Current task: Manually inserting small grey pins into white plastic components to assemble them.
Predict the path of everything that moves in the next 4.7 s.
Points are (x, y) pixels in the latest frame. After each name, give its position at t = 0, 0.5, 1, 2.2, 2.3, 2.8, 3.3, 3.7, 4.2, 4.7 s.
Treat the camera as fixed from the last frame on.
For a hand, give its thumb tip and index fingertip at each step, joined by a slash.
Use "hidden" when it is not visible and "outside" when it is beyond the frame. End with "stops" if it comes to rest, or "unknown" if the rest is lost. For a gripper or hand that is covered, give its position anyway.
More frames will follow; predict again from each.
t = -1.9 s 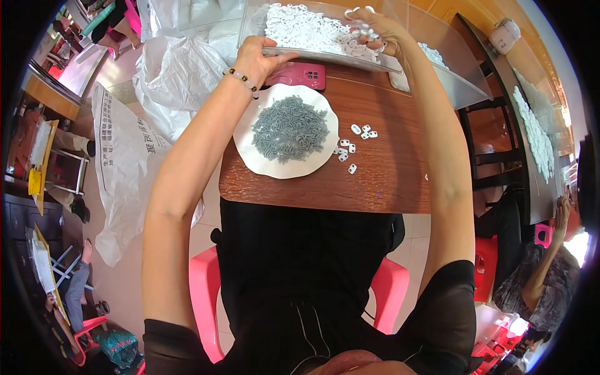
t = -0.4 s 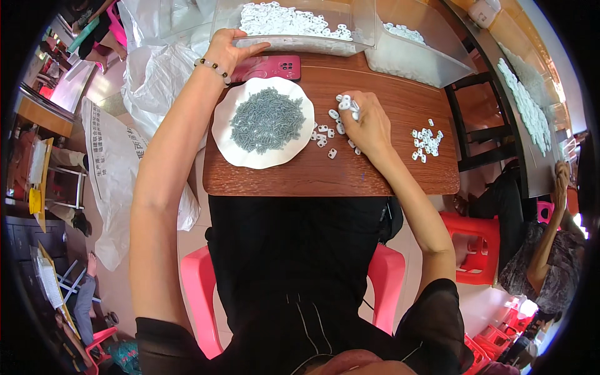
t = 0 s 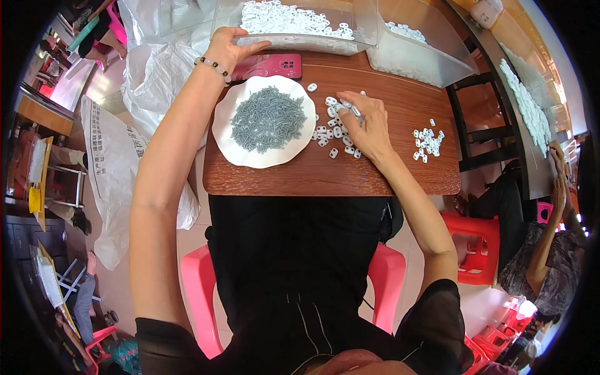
clear plastic bin of white parts: (297, 23) (298, 24) (293, 21) (285, 21) (288, 20) (295, 21) stops
handful of white plastic parts: hidden hidden hidden (312, 29) (323, 24) (356, 11) (371, 86) (349, 95) (347, 100) (338, 102)
left hand: (243, 32)/(252, 37) (243, 34)/(251, 37) (247, 37)/(251, 40) (250, 39)/(253, 40) (249, 37)/(254, 38) (250, 30)/(254, 33) (250, 24)/(256, 34) (250, 24)/(256, 33) (250, 23)/(256, 32) (250, 16)/(251, 32)
right hand: (344, 112)/(344, 96) (367, 89)/(347, 87) (364, 24)/(357, 45) (291, 20)/(302, 22) (302, 9)/(306, 13) outside (358, 72)/(356, 72) (340, 96)/(347, 86) (341, 103)/(340, 79) (342, 88)/(340, 74)

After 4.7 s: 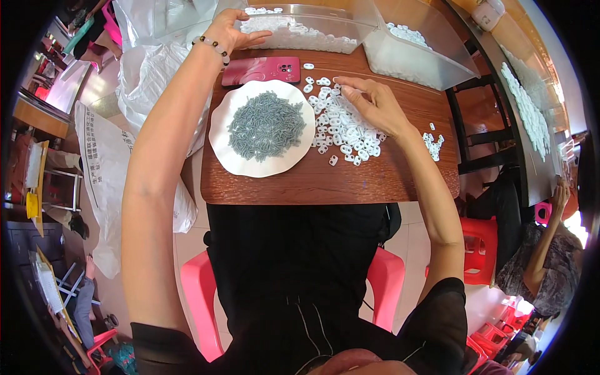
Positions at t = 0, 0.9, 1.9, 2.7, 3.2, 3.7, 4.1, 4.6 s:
small white plastic insert: hidden hidden hidden (362, 156) (342, 200) (339, 210) stops
left hand: (247, 17)/(248, 33) outside/(228, 25) (293, 195)/(297, 186) (322, 219)/(325, 215) (328, 209)/(332, 205) (334, 211)/(336, 207) (331, 207)/(334, 208) (336, 212)/(339, 210)
right hand: (342, 94)/(340, 78) (341, 86)/(326, 78) (379, 139)/(378, 132) (360, 161)/(362, 155) (348, 202)/(346, 192) (345, 210)/(342, 202) stops

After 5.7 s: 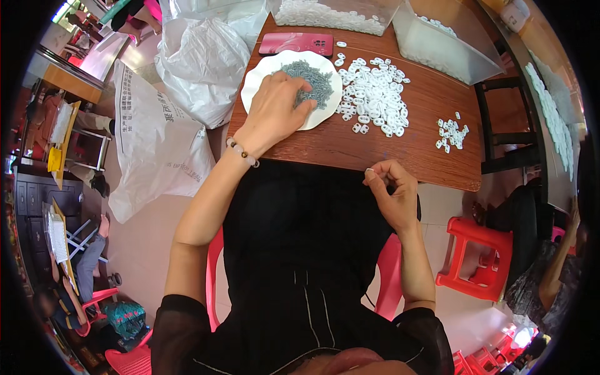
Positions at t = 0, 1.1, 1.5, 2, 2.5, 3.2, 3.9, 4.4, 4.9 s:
small white plastic insert: (369, 171) (369, 171) (372, 168) (377, 182) (375, 184) (381, 177) (375, 173) (371, 173) (368, 175)
left hand: (310, 101)/(304, 90) (307, 97)/(303, 98) (299, 84)/(302, 74) (368, 169)/(373, 162) (367, 173)/(373, 167) (369, 181)/(372, 172) (359, 168)/(358, 151) (360, 172)/(357, 154) (361, 173)/(358, 154)
right hand: (369, 173)/(371, 176) (370, 174)/(372, 176) (370, 169)/(372, 171) (378, 179)/(382, 178) (379, 183)/(382, 181) (384, 176)/(387, 176) (380, 173)/(376, 175) (375, 173)/(374, 177) (372, 174)/(373, 178)

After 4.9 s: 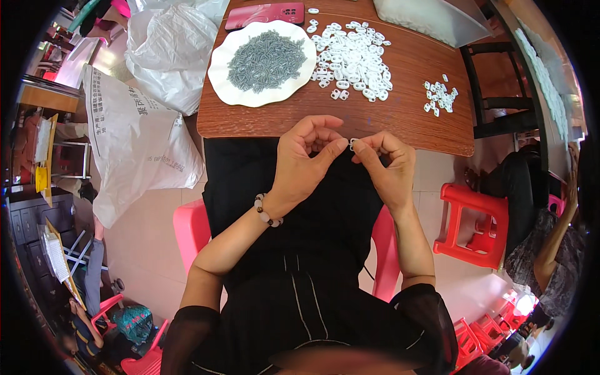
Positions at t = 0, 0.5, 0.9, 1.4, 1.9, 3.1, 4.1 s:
small white plastic insert: (353, 144) (353, 144) (353, 145) (356, 141) (356, 137) (363, 134) (377, 130)
small grey pin: (349, 143) (350, 144) (350, 143) (352, 140) (349, 137) (356, 132) (369, 127)
left hand: (345, 143)/(340, 123) (347, 144)/(342, 124) (346, 143)/(340, 122) (347, 138)/(342, 119) (340, 133)/(346, 134) (328, 126)/(331, 121) (367, 96)/(367, 88)
right hand: (357, 144)/(359, 148) (357, 145)/(356, 149) (357, 146)/(355, 149) (359, 141)/(357, 145) (361, 138)/(357, 141) (369, 135)/(364, 137) (382, 132)/(378, 135)

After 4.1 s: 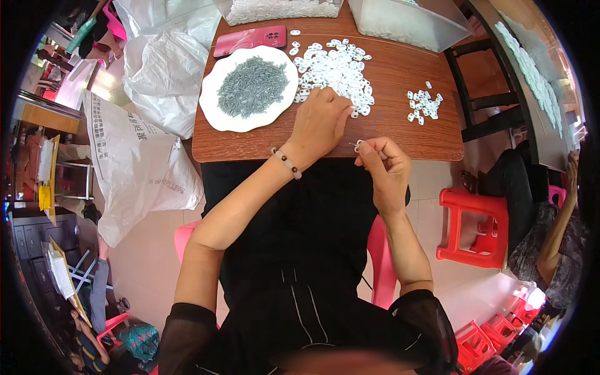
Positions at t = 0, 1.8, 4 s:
small white plastic insert: (359, 145) (345, 157) (342, 171)
small grey pin: (352, 143) (338, 157) hidden
white oval plastic housing: (352, 109) hidden (336, 174)
right hand: (364, 147)/(361, 150) (348, 157)/(347, 159) (337, 183)/(332, 159)

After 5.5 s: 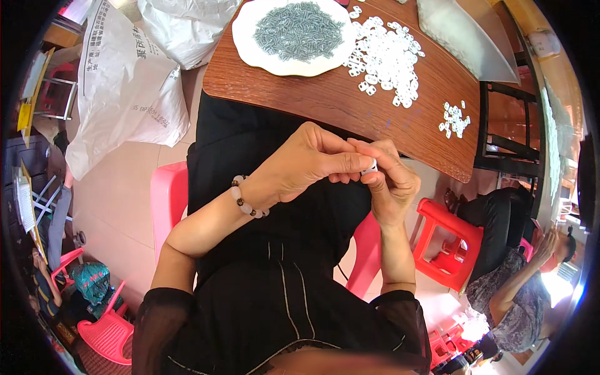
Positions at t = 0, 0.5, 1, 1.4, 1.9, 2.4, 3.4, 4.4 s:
small white plastic insert: (374, 166) (376, 158) (378, 136) (373, 134) (368, 135) (366, 137) (490, 43) hidden
white oval plastic housing: (368, 167) (374, 158) (375, 138) (371, 136) (365, 137) (365, 138) (488, 44) hidden
left hand: (368, 160)/(369, 167) (369, 154)/(371, 165) (370, 130)/(372, 146) (366, 130)/(367, 146) (360, 131)/(364, 142) (356, 131)/(360, 143) (331, 132)/(340, 143) (332, 144)/(338, 157)
right hand: (359, 177)/(359, 146) (366, 164)/(361, 142) (385, 144)/(371, 112) (378, 141)/(366, 111) (375, 142)/(361, 113) (368, 146)/(361, 115) (485, 45)/(478, 39) (420, 74)/(421, 72)

